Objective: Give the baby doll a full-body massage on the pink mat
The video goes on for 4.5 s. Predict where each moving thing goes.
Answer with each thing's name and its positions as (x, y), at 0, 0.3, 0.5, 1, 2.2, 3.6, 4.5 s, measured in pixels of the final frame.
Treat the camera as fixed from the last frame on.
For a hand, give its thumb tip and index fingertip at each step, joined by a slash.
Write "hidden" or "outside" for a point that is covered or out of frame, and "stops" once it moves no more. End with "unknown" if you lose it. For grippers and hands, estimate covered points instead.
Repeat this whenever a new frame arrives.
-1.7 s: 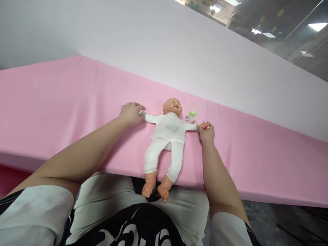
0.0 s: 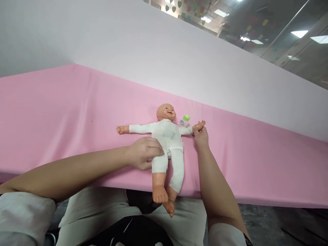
left hand: (158, 160)/(165, 157) (159, 157)/(167, 156) (156, 139)/(163, 137) (153, 134)/(159, 134) (152, 133)/(153, 135) (150, 133)/(151, 135) (158, 148)/(155, 151)

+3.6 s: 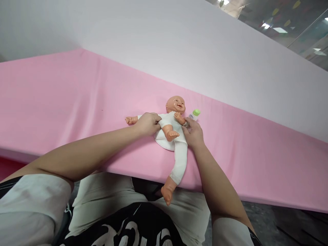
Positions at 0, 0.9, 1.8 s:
left hand: (158, 126)/(159, 128) (167, 142)/(164, 144) (166, 152)/(162, 154)
right hand: (184, 127)/(183, 119) (199, 122)/(205, 120) (202, 125)/(207, 122)

